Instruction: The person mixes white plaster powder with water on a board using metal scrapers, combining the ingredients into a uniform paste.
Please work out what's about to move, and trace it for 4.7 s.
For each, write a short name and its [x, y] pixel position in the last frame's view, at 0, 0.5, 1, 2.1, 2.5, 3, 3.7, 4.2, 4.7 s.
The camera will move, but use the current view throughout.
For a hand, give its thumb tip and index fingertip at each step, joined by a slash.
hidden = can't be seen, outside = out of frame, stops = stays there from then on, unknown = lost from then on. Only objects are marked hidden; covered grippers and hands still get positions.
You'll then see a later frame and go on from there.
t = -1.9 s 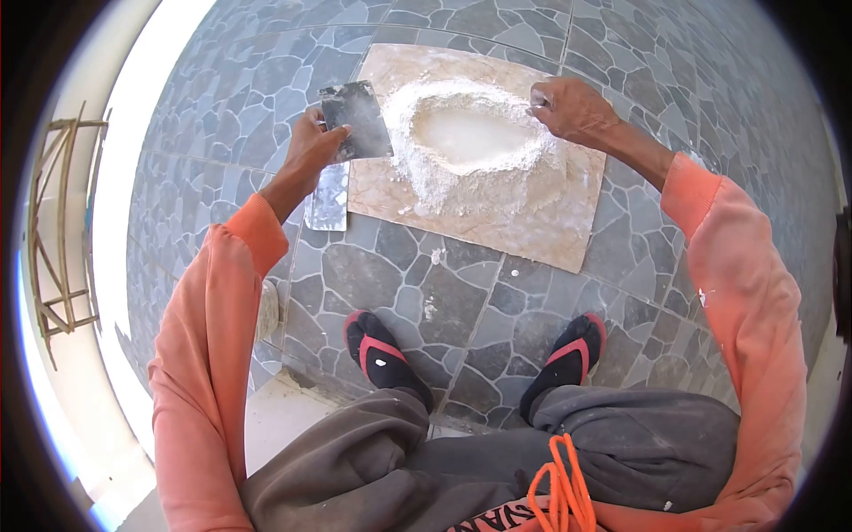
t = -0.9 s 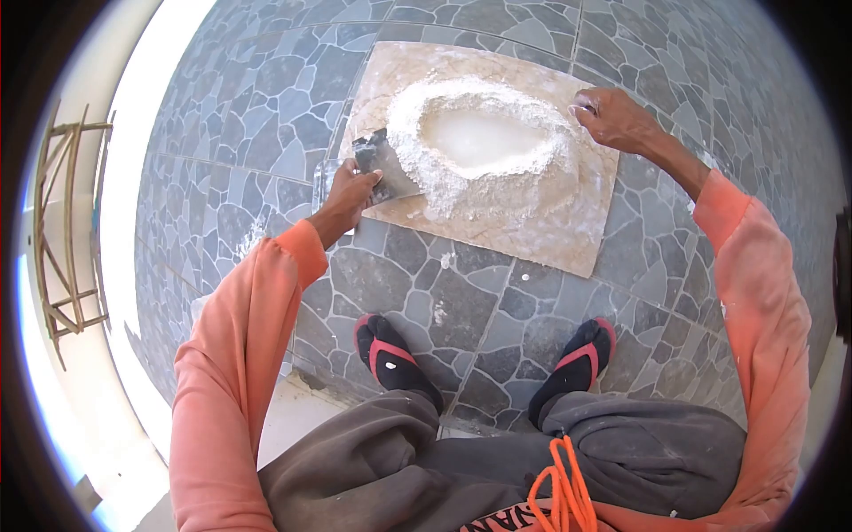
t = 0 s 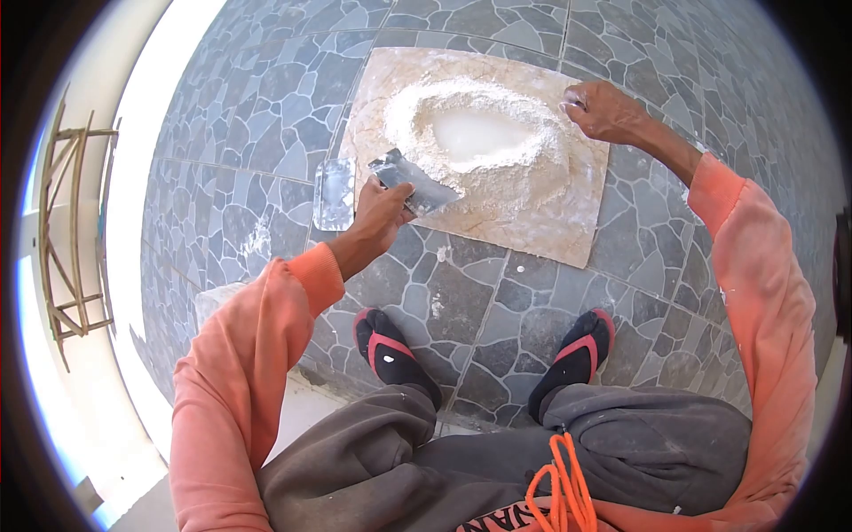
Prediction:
dark metal scraper: [413, 184] [437, 178] [445, 169] [368, 131] [380, 151] [383, 169] [435, 177] [434, 151] [349, 116]
left hand: [411, 185]/[396, 178] [439, 173]/[441, 176] [451, 163]/[449, 166] [358, 137]/[352, 128] [376, 154]/[366, 148] [380, 174]/[362, 166] [436, 172]/[439, 175] [435, 142]/[437, 145] [339, 123]/[331, 108]

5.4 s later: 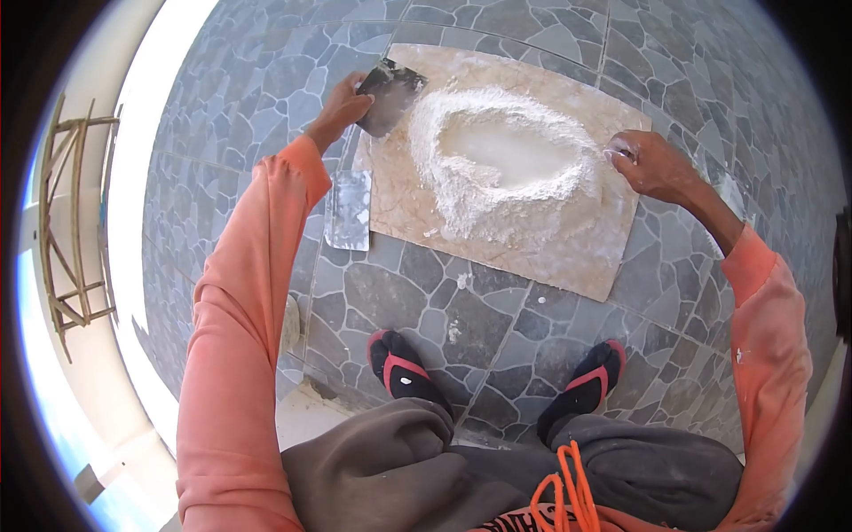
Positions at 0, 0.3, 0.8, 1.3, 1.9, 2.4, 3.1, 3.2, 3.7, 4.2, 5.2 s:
dark metal scraper: [389, 97] [394, 119] [403, 174] [403, 178] [427, 157] [425, 113] [392, 90] [403, 94] [416, 101] [421, 109] [534, 137]
left hand: [373, 96]/[375, 82] [382, 119]/[384, 105] [396, 177]/[388, 164] [395, 186]/[387, 170] [418, 165]/[406, 145] [399, 116]/[398, 86] [375, 84]/[380, 72] [386, 87]/[392, 76] [407, 102]/[413, 92] [409, 108]/[415, 96] [522, 128]/[527, 116]
right hand: [618, 156]/[620, 158] [607, 153]/[610, 156] [600, 158]/[603, 157] [602, 158]/[609, 161] [610, 168]/[615, 167] [608, 166]/[613, 163] [600, 157]/[602, 159] [593, 160]/[594, 160] [596, 170]/[596, 170] [613, 150]/[613, 151] [656, 149]/[653, 155]

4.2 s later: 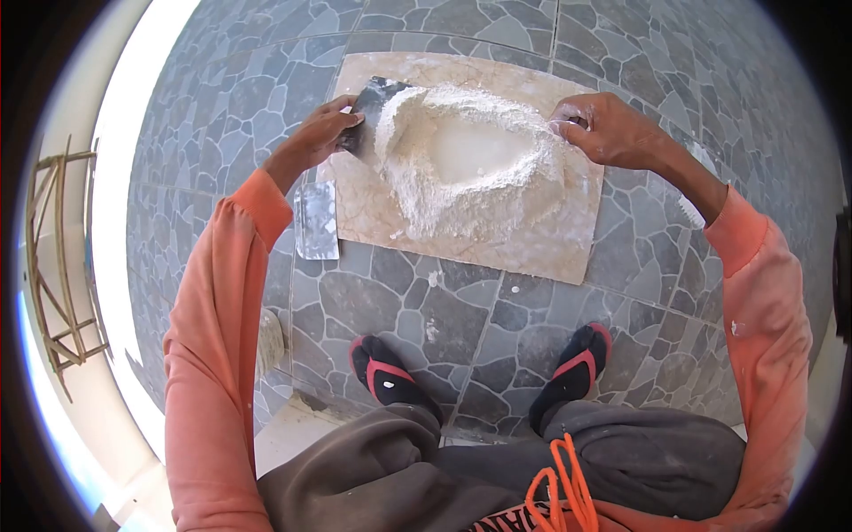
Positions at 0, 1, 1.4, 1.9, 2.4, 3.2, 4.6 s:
dark metal scraper: [374, 114] [484, 127] [486, 130] [488, 126] [490, 129] [495, 146] [355, 127]
left hand: [361, 115]/[368, 103] [470, 120]/[475, 107] [472, 129]/[478, 113] [472, 121]/[475, 107] [473, 119]/[475, 100] [465, 138]/[488, 122] [330, 123]/[329, 105]
right hand: [562, 128]/[564, 129] [606, 120]/[606, 128] [610, 128]/[607, 131] [606, 128]/[608, 137] [604, 130]/[604, 136] [594, 130]/[602, 140] [520, 96]/[520, 77]

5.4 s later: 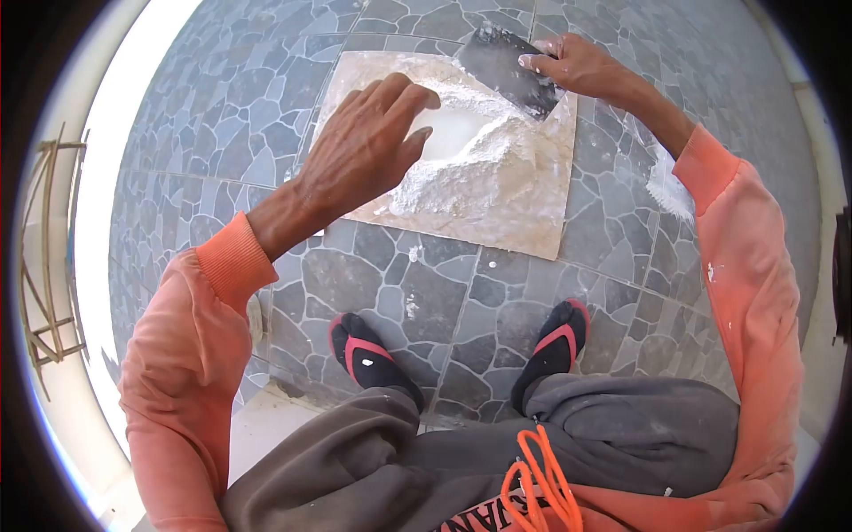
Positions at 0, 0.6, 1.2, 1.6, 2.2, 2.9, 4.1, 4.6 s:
dark metal scraper: [509, 72] [575, 107] [580, 117] [582, 113] stops
left hand: [421, 139]/[429, 110] [359, 302]/[361, 290] [357, 281]/[355, 269] [355, 275]/[353, 265] stops
right hand: [527, 63]/[537, 70] [589, 100]/[584, 94] [594, 113]/[586, 102] [595, 107]/[594, 108] [597, 106]/[594, 101] [597, 107]/[592, 98] [599, 105]/[595, 91] [599, 106]/[596, 91]

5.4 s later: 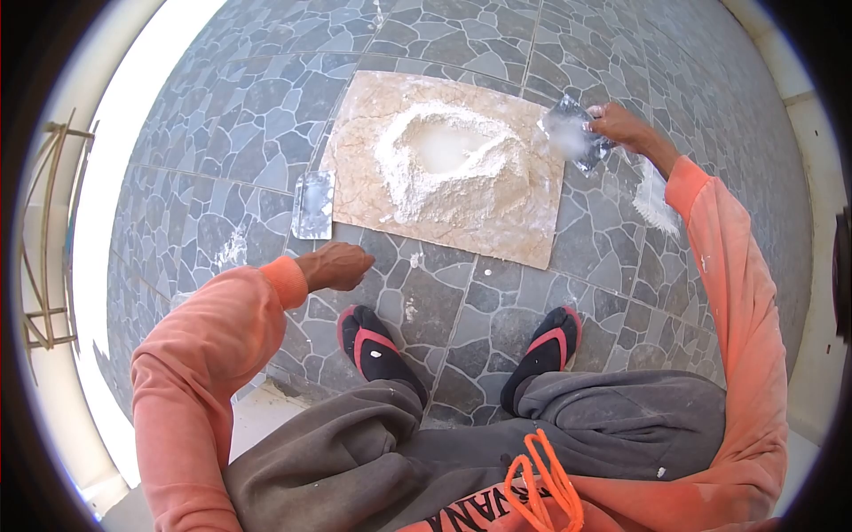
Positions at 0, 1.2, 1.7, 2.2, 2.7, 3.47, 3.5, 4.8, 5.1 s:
dark metal scraper: [576, 134] [577, 134] [577, 134] [576, 134] [573, 134] [560, 117] [558, 114] [425, 93] [443, 93]
right hand: [586, 128]/[583, 118] [586, 126]/[583, 116] [585, 126]/[583, 117] [585, 126]/[583, 116] [584, 129]/[582, 119] [581, 110]/[569, 108] [577, 107]/[566, 104] [432, 80]/[429, 78] [447, 79]/[447, 78]

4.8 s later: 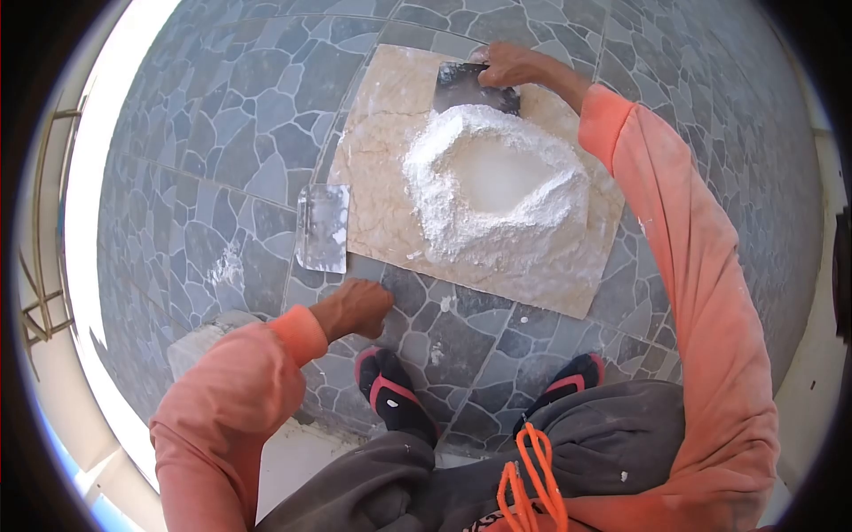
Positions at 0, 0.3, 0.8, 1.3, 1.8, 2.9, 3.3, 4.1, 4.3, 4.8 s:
dark metal scraper: [475, 90] [500, 94] [519, 101] [513, 108] [536, 96] [424, 113] [435, 108] [430, 145] [430, 167] [452, 122]
left hand: [373, 321]/[369, 311] [374, 322]/[370, 312] [374, 324]/[371, 312] [374, 326]/[371, 312] [374, 326]/[372, 312] [372, 326]/[374, 310] [375, 330]/[376, 309] [375, 331]/[375, 309] [375, 331]/[375, 309] [370, 285]/[356, 270]
right hand: [488, 76]/[482, 70] [509, 79]/[506, 73] [538, 91]/[524, 79] [535, 100]/[516, 81] [565, 90]/[543, 67] [430, 96]/[411, 94] [451, 93]/[423, 83] [460, 121]/[428, 117] [455, 135]/[423, 135] [488, 95]/[458, 84]

